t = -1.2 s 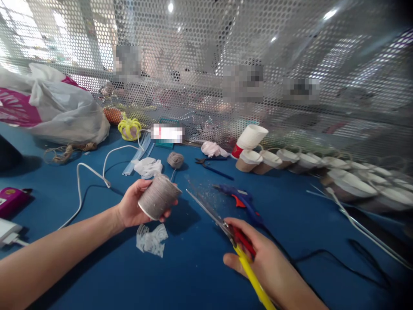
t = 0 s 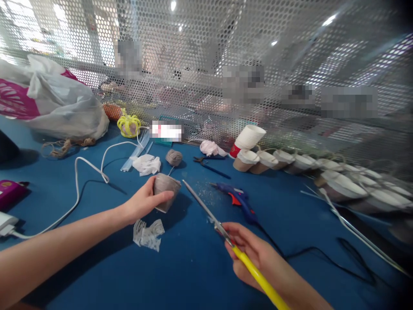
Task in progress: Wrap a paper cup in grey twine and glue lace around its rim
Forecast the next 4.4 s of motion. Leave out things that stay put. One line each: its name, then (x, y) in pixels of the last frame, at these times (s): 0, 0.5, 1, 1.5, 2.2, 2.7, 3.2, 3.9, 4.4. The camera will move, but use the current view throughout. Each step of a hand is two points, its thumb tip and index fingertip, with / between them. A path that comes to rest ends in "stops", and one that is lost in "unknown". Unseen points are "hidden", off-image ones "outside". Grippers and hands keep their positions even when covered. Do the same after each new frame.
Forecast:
twine-wrapped paper cup: (166, 192) (166, 193) (168, 199) (170, 209) (170, 210) (171, 209) (170, 200) (173, 212) (175, 218)
red and yellow scissors: (227, 239) (218, 239) (215, 233) (212, 230) (212, 232) (214, 232) (211, 232) (227, 277) (227, 277)
left hand: (175, 190)/(168, 183) (175, 191)/(169, 185) (179, 206)/(172, 186) (182, 215)/(177, 200) (183, 215)/(176, 202) (181, 213)/(174, 197) (179, 215)/(172, 186) (184, 232)/(178, 196) (182, 225)/(185, 219)
right hand: (224, 252)/(219, 229) (217, 258)/(211, 229) (211, 252)/(208, 221) (204, 245)/(208, 216) (203, 243)/(208, 218) (204, 242)/(208, 221) (216, 244)/(210, 222) (188, 208)/(190, 222) (196, 207)/(196, 223)

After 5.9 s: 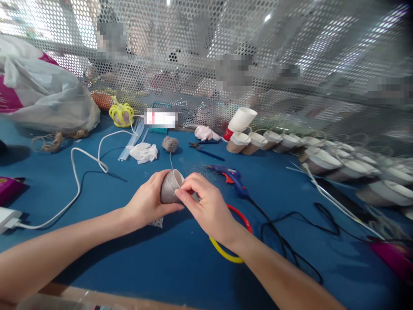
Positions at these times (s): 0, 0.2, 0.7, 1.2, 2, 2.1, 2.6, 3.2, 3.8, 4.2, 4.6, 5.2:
twine-wrapped paper cup: (172, 188) (172, 187) (157, 165) (155, 156) (156, 166) (155, 166) (165, 173) (179, 160) (178, 161) (178, 161) (178, 162) (187, 175)
red and yellow scissors: (226, 237) (226, 237) (207, 209) (216, 219) (216, 219) (216, 219) (216, 219) (216, 219) (216, 219) (217, 217) (233, 218) (252, 242)
grey twine ball: (170, 145) (170, 145) (170, 145) (170, 145) (170, 145) (170, 145) (173, 142) (181, 135) (185, 134) stops
white lace strip: (156, 222) (156, 222) (156, 222) (156, 222) (156, 222) (156, 222) (156, 222) (156, 222) (162, 216) (160, 173) (156, 182) (182, 192)
left hand: (183, 205)/(173, 173) (180, 203)/(172, 170) (168, 176)/(156, 157) (157, 155)/(156, 148) (152, 165)/(164, 153) (151, 164)/(159, 148) (170, 184)/(167, 164) (184, 171)/(175, 153) (162, 212)/(156, 210) (165, 176)/(163, 167) (182, 173)/(172, 159) (180, 203)/(187, 173)
right hand: (178, 188)/(184, 199) (175, 193)/(182, 195) (197, 199)/(203, 192) (202, 202)/(206, 199) (162, 147)/(156, 152) (160, 145)/(162, 168) (171, 131)/(172, 127) (178, 135)/(179, 130) (184, 180)/(186, 168) (213, 214)/(214, 213) (225, 208)/(224, 204) (190, 194)/(185, 183)

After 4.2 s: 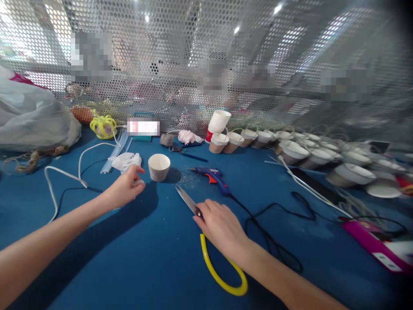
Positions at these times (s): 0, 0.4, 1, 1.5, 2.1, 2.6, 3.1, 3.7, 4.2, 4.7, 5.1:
twine-wrapped paper cup: (159, 168) (161, 168) (165, 181) (165, 181) (165, 181) (165, 181) (165, 181) (165, 181) (160, 178) (154, 178) (155, 179)
red and yellow scissors: (202, 219) (216, 217) (218, 222) stops
white lace strip: (137, 182) (137, 191) (153, 199) (172, 203) (160, 209) (170, 220) (164, 200) (155, 212) stops
blue hot glue gun: (214, 177) (214, 177) (214, 177) (214, 177) (214, 177) (214, 177) (214, 177) (214, 177) (210, 166) (199, 176) (197, 182)
left hand: (147, 184)/(146, 175) (164, 179)/(156, 166) (157, 209)/(164, 178) (158, 206)/(152, 207) (140, 190)/(134, 193) (174, 225)/(178, 207) (156, 199)/(150, 203) (166, 198)/(161, 171) (163, 185)/(158, 170) (153, 165)/(153, 170) (155, 166)/(154, 173)
right hand: (199, 216)/(199, 215) (208, 208)/(208, 205) (165, 199)/(163, 188) (187, 193)/(185, 193) (171, 222)/(170, 225) (166, 228)/(170, 236) (177, 200)/(178, 202) (202, 183)/(202, 180) (218, 176)/(218, 173) (199, 192)/(201, 200) (196, 197)/(203, 206)

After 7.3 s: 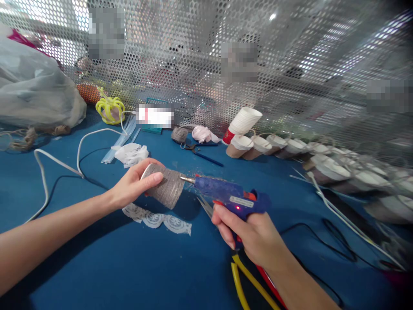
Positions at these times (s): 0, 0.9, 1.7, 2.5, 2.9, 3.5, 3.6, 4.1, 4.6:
left hand: (163, 174)/(162, 172) (163, 177)/(162, 170) (163, 176)/(162, 170) (165, 182)/(164, 173) (164, 181)/(164, 171) stops
right hand: (213, 203)/(217, 222) (216, 204)/(223, 226) (213, 209)/(219, 229) (217, 200)/(222, 222) (218, 204)/(217, 213) (218, 204)/(235, 236) (218, 204)/(235, 236) (220, 202)/(228, 226) (214, 210)/(216, 227)

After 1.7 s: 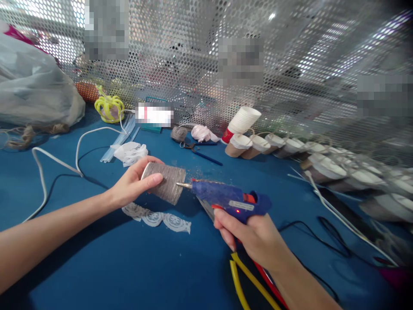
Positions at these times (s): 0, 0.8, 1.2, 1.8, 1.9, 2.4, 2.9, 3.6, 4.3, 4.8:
blue hot glue gun: (228, 199) (232, 192) (234, 195) (235, 196) (236, 196) (236, 192) (231, 202) (233, 196) (233, 204) (233, 190)
left hand: (162, 175)/(161, 168) (165, 180)/(163, 171) (164, 179)/(163, 169) (163, 177)/(162, 168) (163, 177)/(161, 167) (165, 180)/(164, 169) (164, 177)/(163, 170) (165, 179)/(164, 172) (161, 175)/(162, 168) (165, 188)/(165, 171)
right hand: (213, 207)/(218, 227) (216, 198)/(221, 220) (217, 202)/(216, 212) (217, 202)/(233, 234) (217, 202)/(234, 234) (219, 200)/(227, 223) (213, 208)/(215, 225) (216, 202)/(215, 215) (216, 212)/(223, 234) (217, 198)/(216, 211)

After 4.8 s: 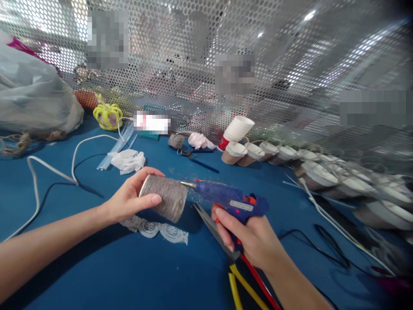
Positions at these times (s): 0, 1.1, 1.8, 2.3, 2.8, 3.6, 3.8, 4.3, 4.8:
twine-wrapped paper cup: (164, 197) (164, 188) (164, 188) (164, 188) (164, 188) (164, 188) (164, 188) (163, 189) (163, 199)
white lace strip: (154, 229) (154, 229) (157, 236) (157, 206) (160, 202) (158, 199) stops
blue hot glue gun: (229, 200) (219, 192) (221, 196) stops
left hand: (162, 197)/(161, 179) (144, 207)/(143, 184) (152, 237)/(145, 237) (150, 215)/(137, 209) (148, 201)/(136, 205) (144, 197)/(135, 199) (144, 194)/(136, 195) (146, 191)/(138, 193) (149, 191)/(139, 191)
right hand: (214, 208)/(213, 221) (219, 193)/(224, 197) (169, 238)/(173, 241) (176, 204)/(179, 206) (176, 200)/(173, 191) (174, 199)/(172, 192) (173, 199)/(172, 192) (173, 198)/(172, 194) (174, 199)/(177, 202)

